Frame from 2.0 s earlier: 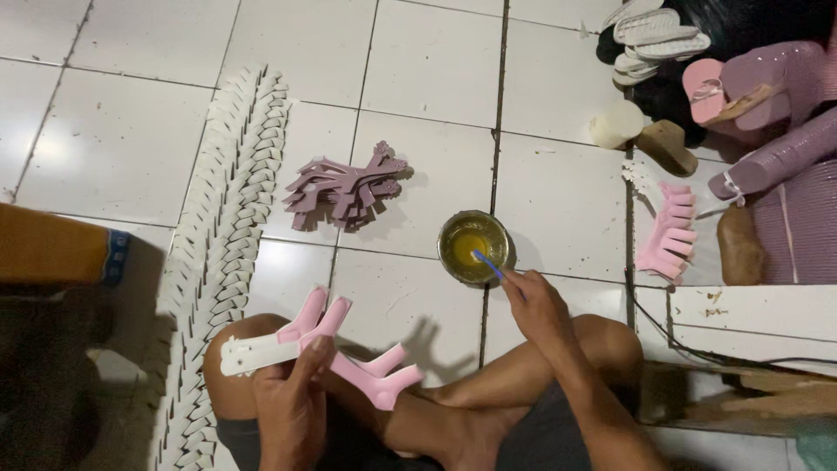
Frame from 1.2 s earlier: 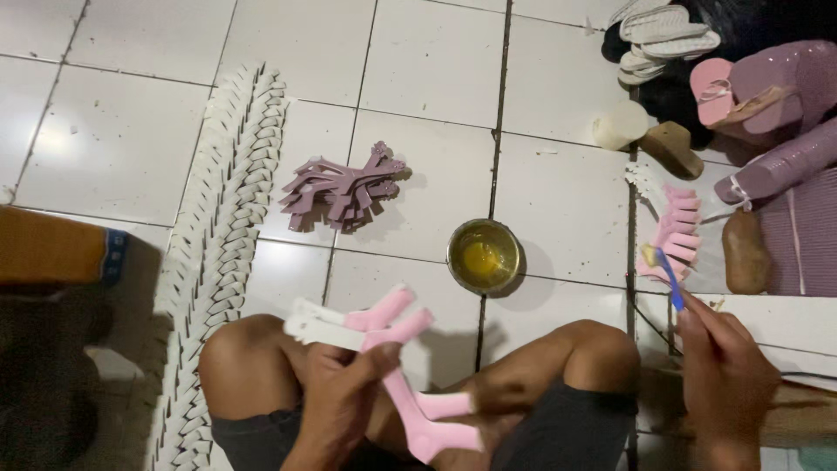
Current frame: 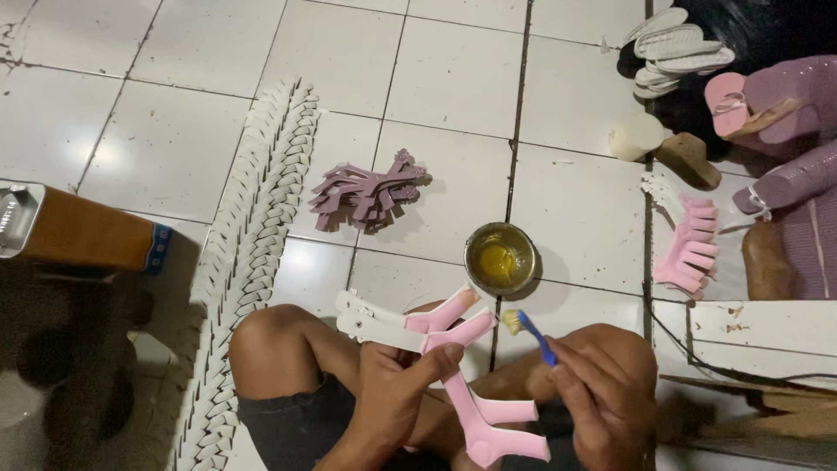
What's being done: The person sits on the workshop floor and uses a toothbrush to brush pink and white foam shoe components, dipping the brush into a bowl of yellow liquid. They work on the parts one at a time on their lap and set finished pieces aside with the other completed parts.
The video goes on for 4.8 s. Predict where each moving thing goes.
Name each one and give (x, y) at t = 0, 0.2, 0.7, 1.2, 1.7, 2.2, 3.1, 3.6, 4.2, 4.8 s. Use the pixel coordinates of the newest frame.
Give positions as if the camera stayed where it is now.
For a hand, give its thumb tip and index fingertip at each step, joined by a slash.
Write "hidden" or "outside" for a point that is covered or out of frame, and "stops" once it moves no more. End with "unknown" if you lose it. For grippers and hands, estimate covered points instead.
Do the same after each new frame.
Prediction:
blue toothbrush: (539, 340) (519, 337) (527, 317) (549, 381) (556, 354) (531, 339) (544, 356) (559, 363) (564, 356) (599, 371)
pair of pink and white sandal straps: (445, 360) (445, 360) (448, 361) (443, 331) (421, 316) (416, 326) (407, 327) (392, 317) (392, 320) (459, 313)
left hand: (454, 353)/(458, 302) (455, 346)/(457, 302) (463, 352)/(467, 307) (451, 325)/(448, 293) (468, 356)/(467, 325) (463, 369)/(473, 340) (461, 370)/(471, 343) (450, 350)/(458, 315) (450, 353)/(460, 319) (519, 337)/(522, 327)
right hand: (561, 367)/(555, 342) (543, 364)/(535, 338) (558, 349)/(553, 325) (508, 375)/(514, 377) (535, 369)/(526, 349) (551, 364)/(543, 333) (558, 373)/(552, 344) (579, 388)/(570, 362) (579, 373)/(575, 346) (578, 370)/(575, 355)

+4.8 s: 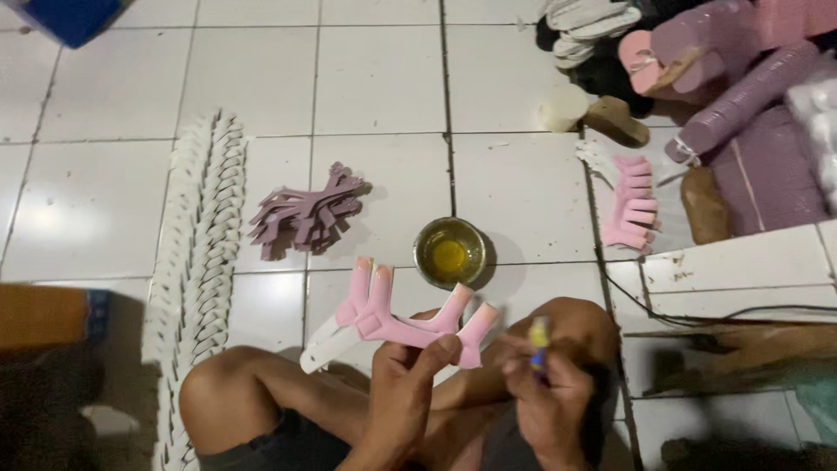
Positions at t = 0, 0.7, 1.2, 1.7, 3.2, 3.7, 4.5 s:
blue toothbrush: (538, 356) (644, 294) (637, 289) (625, 296) (595, 272) (484, 260) (485, 240)
pair of pink and white sandal straps: (395, 324) (501, 243) (610, 194) (607, 197) (603, 205) stops
left hand: (447, 341)/(452, 329) (555, 255)/(550, 246) (640, 193)/(634, 183) (637, 195)/(625, 189) (459, 213)/(458, 210) (280, 205)/(276, 183) (290, 225)/(283, 213)
right hand: (517, 359)/(514, 344) (632, 307)/(630, 293) (626, 294)/(622, 287) (615, 301)/(611, 292) (581, 272)/(583, 257) (466, 265)/(465, 256) (464, 237)/(466, 242)

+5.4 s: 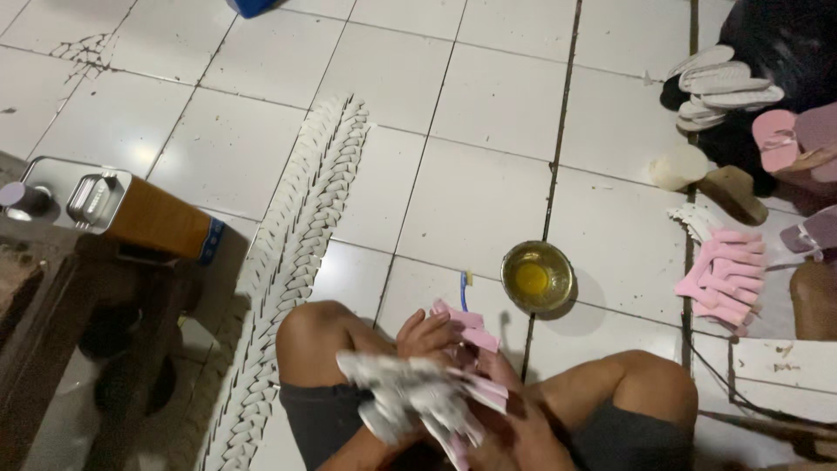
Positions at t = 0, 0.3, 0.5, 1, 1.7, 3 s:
blue toothbrush: (464, 296) (454, 348) (430, 368) (450, 373) (500, 383) (525, 363)
bunch of mauve sandal straps: (366, 346) (320, 462) outside stops
bunch of pink and white sandal straps: (438, 379) (404, 456) outside (374, 465) (382, 455) (336, 449)
left hand: (474, 355)/(461, 351) (403, 452)/(407, 440) (384, 466)/(408, 451) (341, 434)/(340, 414) (402, 458)/(372, 411) (315, 470)/(322, 440)
right hand: (466, 333)/(441, 325) (460, 363)/(426, 360) (432, 381)/(405, 379) (436, 391)/(420, 391) (484, 379)/(465, 374) (508, 366)/(494, 364)

